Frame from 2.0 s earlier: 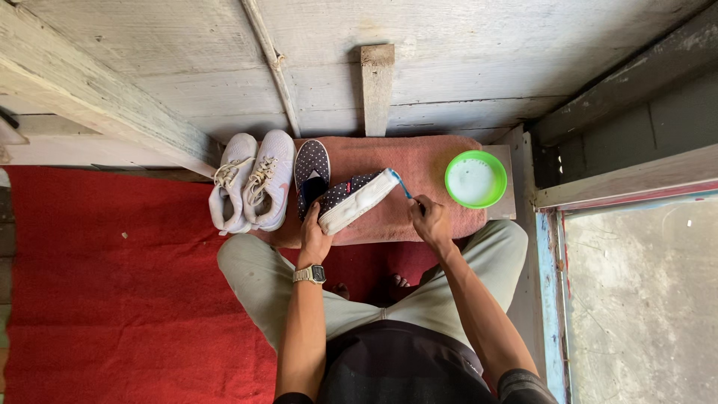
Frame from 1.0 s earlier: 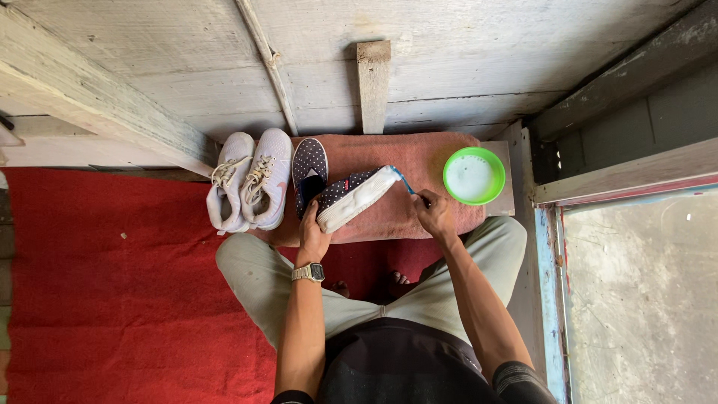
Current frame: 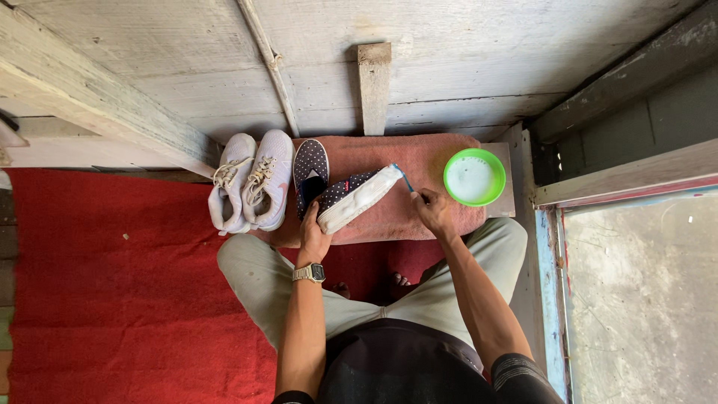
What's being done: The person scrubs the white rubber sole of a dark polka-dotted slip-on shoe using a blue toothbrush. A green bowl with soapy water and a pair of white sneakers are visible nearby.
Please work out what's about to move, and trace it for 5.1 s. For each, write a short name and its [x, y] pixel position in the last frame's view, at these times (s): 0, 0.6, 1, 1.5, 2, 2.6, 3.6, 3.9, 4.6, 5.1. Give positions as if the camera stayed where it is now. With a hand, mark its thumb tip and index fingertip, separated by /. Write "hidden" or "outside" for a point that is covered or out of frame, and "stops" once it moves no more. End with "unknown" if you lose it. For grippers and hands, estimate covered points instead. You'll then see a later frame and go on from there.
blue toothbrush: [411, 186] [406, 190] [404, 193] [402, 194] [398, 195] [395, 198] [388, 204] [388, 205] [376, 214] [380, 210]
left hand: [319, 201]/[319, 194] [316, 202]/[317, 196] [319, 200]/[320, 194] [328, 206]/[323, 196] [321, 201]/[319, 193] [341, 206]/[329, 192] [318, 200]/[318, 193] stops
right hand: [416, 194]/[414, 199] [412, 196]/[411, 199] [409, 202]/[409, 203] [408, 201]/[407, 204] [406, 202]/[406, 204] [403, 204]/[404, 207] [395, 212]/[397, 216] [396, 214]/[397, 216] [382, 224]/[384, 228] [389, 221]/[388, 224]

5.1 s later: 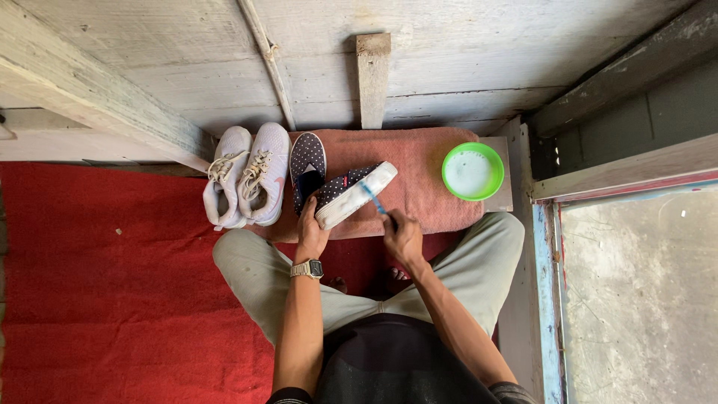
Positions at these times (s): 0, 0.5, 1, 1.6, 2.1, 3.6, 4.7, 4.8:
blue toothbrush: [378, 204] [378, 205] [367, 212] [358, 220] [380, 204] [371, 209] [377, 207] [381, 204]
right hand: [387, 215]/[386, 218] [381, 218]/[384, 223] [377, 222]/[379, 225] [369, 228]/[371, 231] [381, 221]/[379, 223] [378, 221]/[381, 225] [380, 222]/[382, 224] [385, 217]/[387, 219]

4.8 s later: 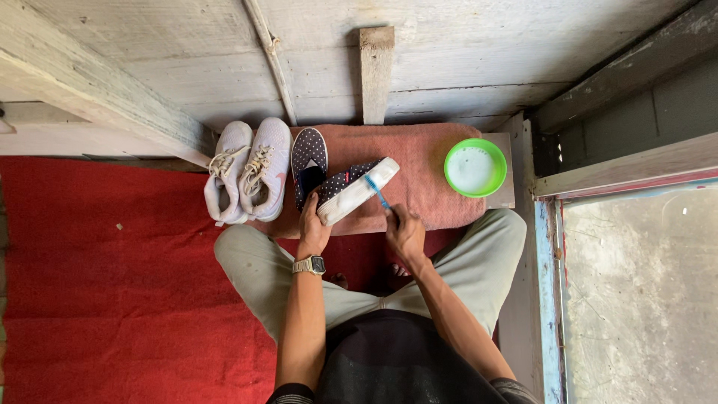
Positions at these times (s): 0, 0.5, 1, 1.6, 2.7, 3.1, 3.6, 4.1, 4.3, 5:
blue toothbrush: [383, 200] [396, 191] [364, 214] [372, 205] [389, 198] [379, 200] [386, 194] [379, 198] [381, 196] [384, 195]
right hand: [387, 213]/[389, 215] [392, 204]/[387, 207] [356, 222]/[358, 227] [375, 217]/[377, 218] [391, 213]/[393, 212] stops

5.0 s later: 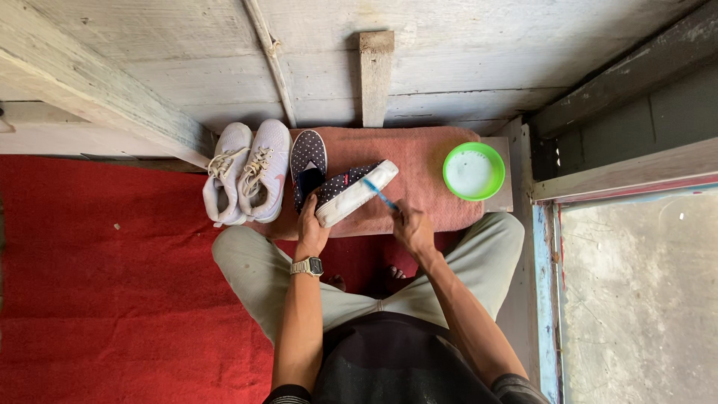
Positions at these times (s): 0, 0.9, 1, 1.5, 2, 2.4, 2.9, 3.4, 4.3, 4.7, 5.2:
blue toothbrush: [385, 199] [402, 194] [393, 198] [402, 190] [407, 187] [408, 185] [403, 188] [408, 185] [410, 180] [403, 184] [401, 188]
left hand: [318, 195]/[318, 187] [337, 201]/[326, 188] [322, 196]/[320, 187] [320, 197]/[318, 188] [316, 195]/[316, 189] [317, 193]/[316, 188] [317, 195]/[317, 189] [346, 204]/[330, 187] [318, 196]/[319, 189] stops
right hand: [392, 213]/[394, 213] [407, 205]/[408, 205] [399, 210]/[401, 210] [407, 202]/[407, 201] [413, 200]/[410, 198] [408, 197]/[405, 201] [405, 202]/[401, 204] [415, 192]/[413, 197] [416, 184]/[416, 198] [408, 189]/[409, 198] [408, 195]/[408, 203]

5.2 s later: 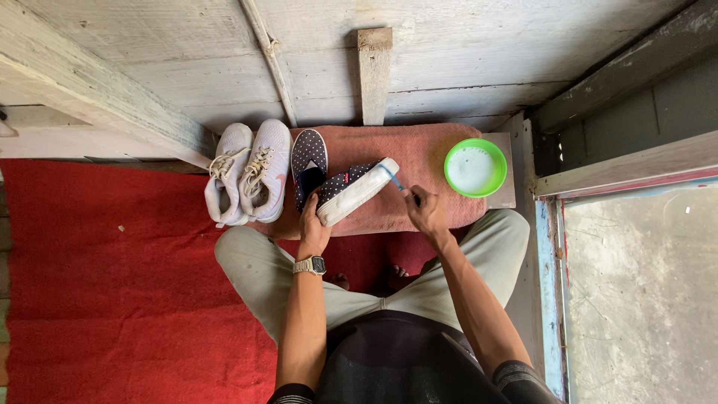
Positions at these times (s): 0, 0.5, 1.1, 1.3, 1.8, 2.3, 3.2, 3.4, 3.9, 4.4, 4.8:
dark polka-dotted slip-on shoe: [355, 190] [354, 189] [352, 189] [354, 190] [355, 189] [355, 189] [355, 188] [355, 189] [354, 190] [358, 186] [367, 178]
blue toothbrush: [399, 184] [403, 182] [404, 179] [401, 182] [401, 181] [397, 187] [391, 190] [397, 188] [381, 200] [387, 194] [380, 198]
left hand: [316, 192]/[316, 185] [316, 192]/[316, 186] [316, 192]/[316, 186] [316, 192]/[317, 186] [317, 191]/[318, 185] [318, 192]/[319, 186] [316, 190]/[317, 185] [317, 193]/[319, 188] [319, 192]/[318, 185] [321, 182]/[323, 178] [337, 171]/[340, 171]
right hand: [406, 190]/[407, 199] [408, 190]/[409, 198] [409, 187]/[410, 195] [406, 188]/[408, 196] [408, 187]/[410, 197] [403, 198]/[407, 205] [400, 197]/[404, 203] [400, 200]/[402, 206] [389, 207]/[394, 213] [394, 203]/[395, 214] [392, 210]/[392, 224]

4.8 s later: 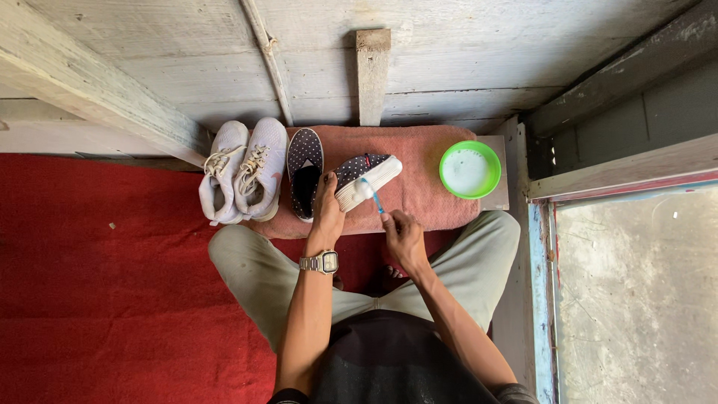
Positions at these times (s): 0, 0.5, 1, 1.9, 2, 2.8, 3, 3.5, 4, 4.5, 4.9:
blue toothbrush: [376, 200] [384, 197] [375, 203] [388, 200] [383, 219] [374, 209] [377, 208] [384, 200] stops
right hand: [388, 212]/[388, 226] [388, 210]/[388, 223] [382, 217]/[385, 227] [397, 214]/[398, 220] [394, 225]/[398, 230] [390, 221]/[396, 223] [394, 220]/[400, 222] [397, 217]/[402, 219] [396, 223]/[400, 225] stops

